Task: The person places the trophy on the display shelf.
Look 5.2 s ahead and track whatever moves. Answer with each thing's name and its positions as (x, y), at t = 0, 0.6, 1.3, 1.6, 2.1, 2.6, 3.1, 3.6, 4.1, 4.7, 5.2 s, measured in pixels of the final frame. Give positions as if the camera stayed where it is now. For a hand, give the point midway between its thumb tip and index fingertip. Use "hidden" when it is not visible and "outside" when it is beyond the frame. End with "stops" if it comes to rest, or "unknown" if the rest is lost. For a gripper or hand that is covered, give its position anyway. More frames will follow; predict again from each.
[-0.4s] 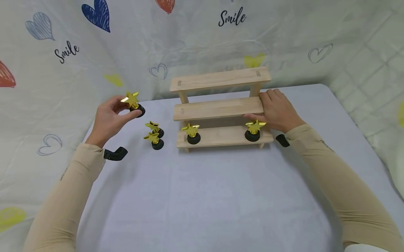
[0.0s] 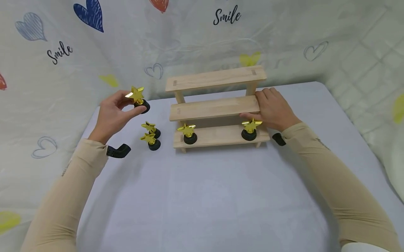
gold star trophy with black base: (139, 99) (158, 91) (184, 84) (198, 85) (220, 83) (235, 86) (245, 92) (249, 95) stops
left hand: (147, 103) (166, 94) (192, 89) (205, 91) (228, 86) (243, 90) (253, 95) (256, 98) (256, 100) (250, 99) (229, 91)

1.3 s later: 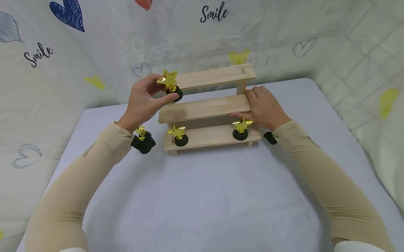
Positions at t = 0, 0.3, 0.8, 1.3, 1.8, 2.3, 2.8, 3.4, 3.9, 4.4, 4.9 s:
gold star trophy with black base: (171, 85) (185, 85) (208, 82) (224, 85) (234, 91) (239, 94) stops
left hand: (179, 90) (193, 91) (215, 85) (232, 88) (242, 94) (246, 97) (245, 98) (240, 97) (217, 91) (176, 80) (145, 86)

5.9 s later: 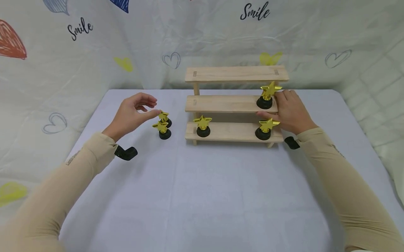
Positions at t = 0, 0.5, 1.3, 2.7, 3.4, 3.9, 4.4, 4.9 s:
left hand: (163, 107) (164, 117) (169, 127) (170, 134) (170, 134) (170, 135) (170, 134) (168, 131)

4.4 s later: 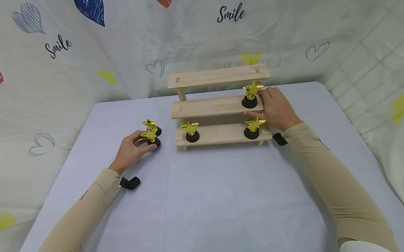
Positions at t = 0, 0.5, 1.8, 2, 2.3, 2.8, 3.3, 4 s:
gold star trophy with black base: (151, 138) (149, 135) (145, 118) (144, 117) (144, 110) (147, 105) (152, 100) (163, 97)
left hand: (158, 141) (156, 138) (152, 122) (152, 119) (152, 114) (155, 109) (161, 104) (171, 100)

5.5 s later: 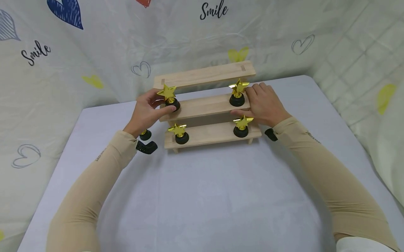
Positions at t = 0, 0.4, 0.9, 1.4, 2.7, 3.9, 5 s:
gold star trophy with black base: (170, 97) (172, 100) (177, 102) stops
left hand: (177, 100) (179, 102) (184, 105) (185, 106) (141, 112) (148, 126) (150, 133)

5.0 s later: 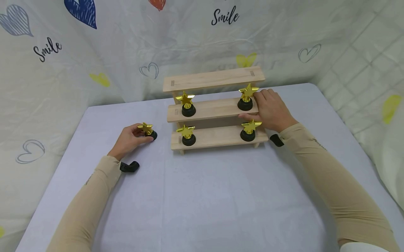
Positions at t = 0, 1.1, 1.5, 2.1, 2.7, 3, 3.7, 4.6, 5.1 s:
gold star trophy with black base: (148, 131) (137, 112) (135, 100) (146, 85) (162, 73) (172, 64) (196, 59) (211, 63) (214, 65)
left hand: (156, 134) (145, 116) (145, 104) (155, 91) (172, 78) (181, 70) (203, 65) (217, 69) (220, 71)

